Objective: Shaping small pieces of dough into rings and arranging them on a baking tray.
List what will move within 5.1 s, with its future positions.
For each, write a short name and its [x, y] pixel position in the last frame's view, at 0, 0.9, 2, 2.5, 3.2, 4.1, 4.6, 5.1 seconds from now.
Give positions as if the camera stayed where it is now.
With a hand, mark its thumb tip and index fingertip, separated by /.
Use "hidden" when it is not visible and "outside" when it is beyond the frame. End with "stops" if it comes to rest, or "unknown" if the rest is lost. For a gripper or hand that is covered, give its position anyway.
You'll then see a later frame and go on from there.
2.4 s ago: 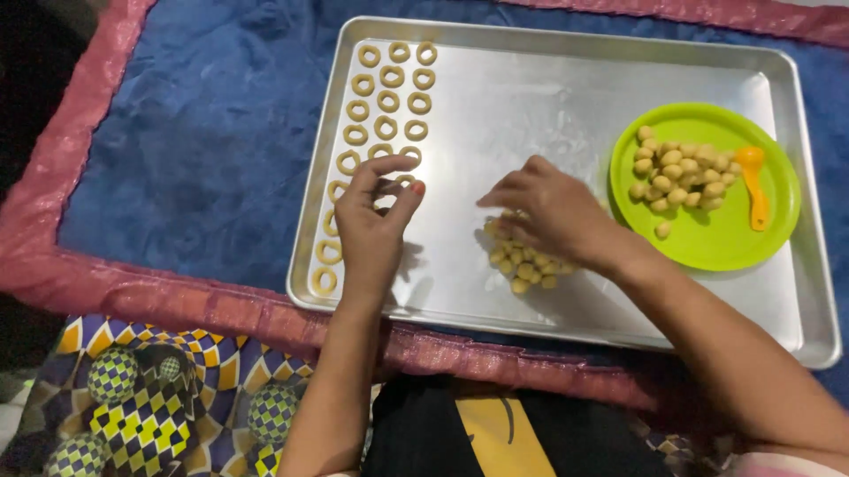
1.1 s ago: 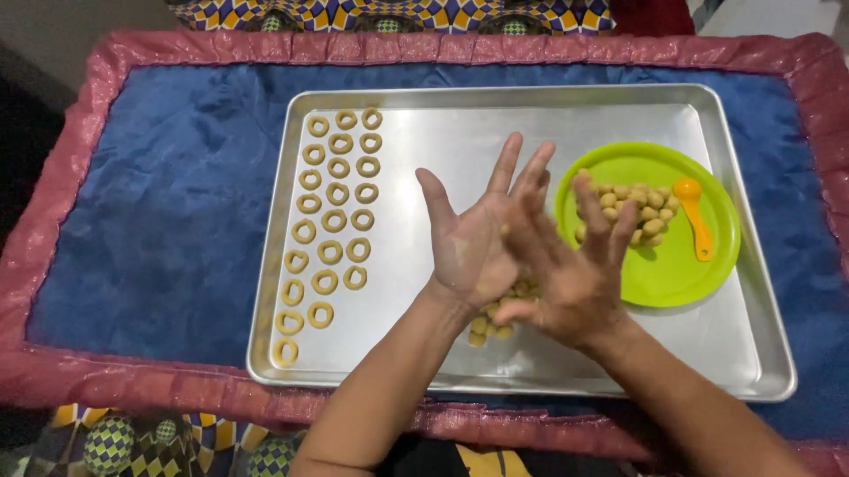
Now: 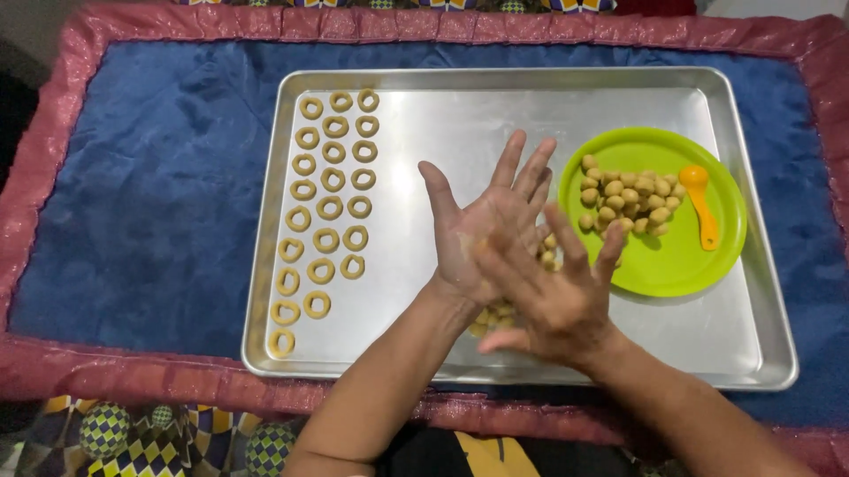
left hand: [423, 167]/[526, 130] [432, 167]/[539, 135] [444, 160]/[543, 143] stops
right hand: [473, 352]/[476, 250] [490, 328]/[504, 211] [481, 377]/[469, 272] [489, 351]/[486, 237] [485, 357]/[480, 246] [477, 362]/[476, 251] [483, 347]/[490, 229] [485, 345]/[490, 223]

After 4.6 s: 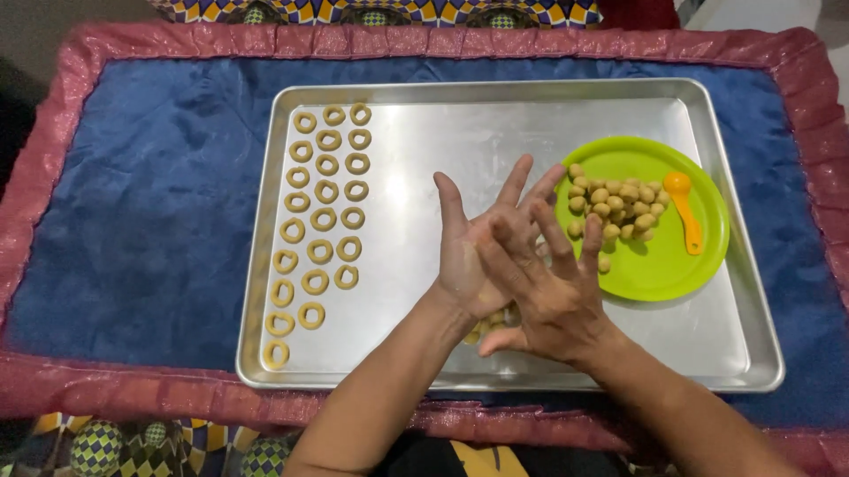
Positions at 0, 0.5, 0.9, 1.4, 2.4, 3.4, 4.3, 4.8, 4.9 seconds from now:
small tan dough piece: hidden [477, 245] hidden hidden [532, 229] [539, 211] [541, 223] [525, 228] [505, 235]
left hand: [436, 177]/[533, 155] [432, 176]/[533, 153] [435, 176]/[528, 157] [437, 175]/[527, 159] [475, 191]/[559, 168] [525, 201]/[518, 181] [530, 219]/[538, 203] [517, 234]/[520, 203] [497, 239]/[498, 206]
right hand: [474, 356]/[479, 240] [476, 354]/[479, 234] [472, 364]/[461, 259] [473, 373]/[459, 265] [520, 237]/[529, 217] [559, 216]/[559, 197] [549, 206]/[550, 199] [523, 217]/[528, 208] [505, 226]/[512, 216]

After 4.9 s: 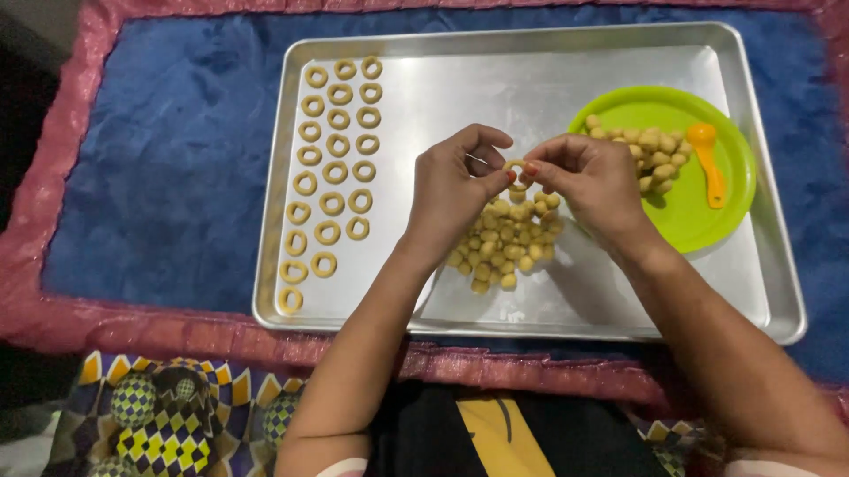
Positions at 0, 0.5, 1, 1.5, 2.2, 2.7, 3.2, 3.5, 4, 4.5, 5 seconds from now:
small tan dough piece: [517, 175] [367, 248] [358, 255] stops
small tan dough piece: hidden hidden hidden hidden [518, 190] [526, 182] [540, 179] [531, 178] [516, 174] [500, 171] hidden
left hand: [509, 179]/[510, 145] [359, 248]/[354, 231] [342, 253]/[341, 236] [472, 150]/[469, 129] [477, 100]/[498, 93] [455, 96]/[510, 97] [402, 112]/[505, 72] [403, 110]/[504, 66] [397, 112]/[500, 63] [409, 110]/[515, 69] [404, 111]/[511, 66]
right hand: [518, 166]/[525, 157] [376, 239]/[380, 236] [363, 242]/[366, 242] [490, 229]/[490, 227] [511, 198]/[512, 176] [521, 184]/[522, 162] [533, 192]/[548, 166] [485, 266]/[485, 182] [472, 287]/[474, 187] [476, 257]/[508, 135] [473, 299]/[476, 185]

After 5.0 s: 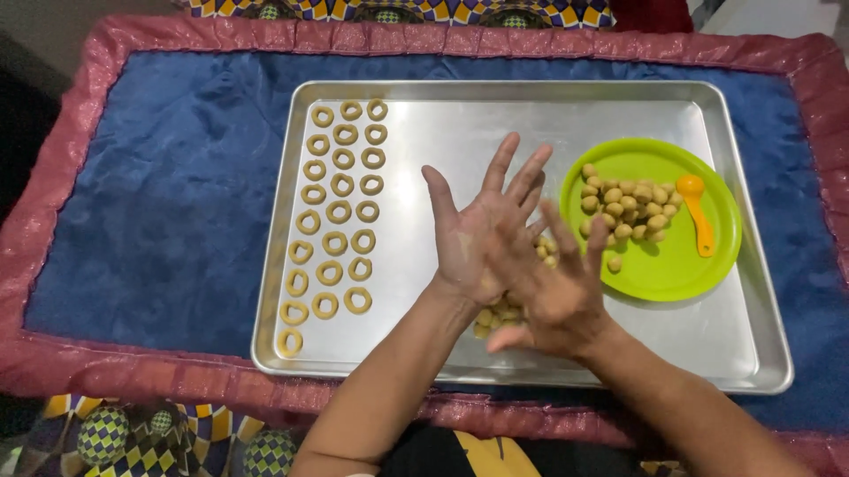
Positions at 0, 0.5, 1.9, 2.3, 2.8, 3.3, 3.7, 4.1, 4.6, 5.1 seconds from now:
small tan dough piece: hidden hidden [502, 234] [518, 237] [504, 236] hidden hidden hidden [516, 251] [516, 250]
left hand: [416, 171]/[517, 130] [416, 173]/[513, 132] [427, 177]/[524, 142] [430, 173]/[535, 145] [430, 177]/[531, 148] [433, 173]/[531, 150] [431, 174]/[537, 149] [440, 171]/[535, 154] [445, 171]/[545, 152] [446, 171]/[545, 154]
right hand: [480, 355]/[483, 242] [480, 355]/[480, 249] [482, 315]/[501, 206] [518, 324]/[515, 197] [490, 328]/[501, 208] [483, 364]/[473, 251] [486, 343]/[489, 228] [492, 353]/[480, 250] [515, 323]/[515, 208] [510, 321]/[511, 199]

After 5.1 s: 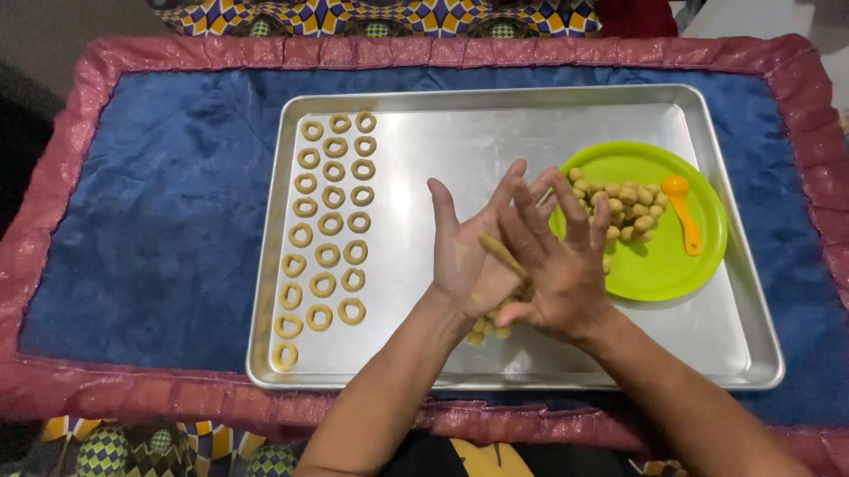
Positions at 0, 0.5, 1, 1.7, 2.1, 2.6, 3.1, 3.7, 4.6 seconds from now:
small tan dough piece: [503, 256] hidden hidden hidden [475, 251] [516, 235] [559, 219] [527, 214] [534, 229]
left hand: [430, 181]/[529, 161] [428, 180]/[520, 159] [424, 184]/[517, 161] [428, 178]/[517, 161] [429, 181]/[527, 161] [447, 187]/[544, 164] [556, 223]/[552, 213] [509, 197]/[503, 183] [524, 226]/[533, 212]
right hand: [499, 327]/[496, 206] [475, 366]/[465, 257] [474, 359]/[468, 247] [475, 364]/[458, 264] [484, 350]/[474, 237] [493, 287]/[497, 228] [576, 209]/[558, 180] [553, 221]/[550, 202] [543, 215]/[545, 205]

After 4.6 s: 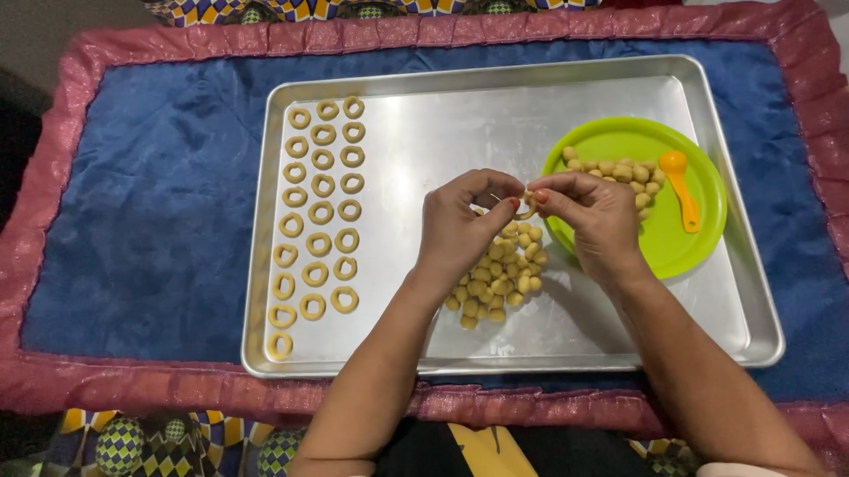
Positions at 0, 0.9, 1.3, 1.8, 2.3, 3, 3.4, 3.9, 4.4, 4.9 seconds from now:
small tan dough piece: [523, 205] [418, 242] [340, 302] [310, 335] stops
left hand: [513, 203]/[521, 188] [412, 246]/[402, 216] [336, 309]/[327, 284] [302, 331]/[294, 312] [289, 288]/[274, 272] [452, 138]/[451, 117] [403, 146]/[497, 115] [395, 161]/[494, 114] [403, 164]/[497, 120] [402, 164]/[498, 120]
right hand: [533, 192]/[535, 181] [420, 236]/[422, 223] [351, 297]/[353, 290] [320, 328]/[327, 324] [430, 249]/[431, 242] [469, 270]/[480, 252] [476, 245]/[481, 208] [469, 315]/[469, 200] [469, 320]/[471, 210] [465, 332]/[465, 221]

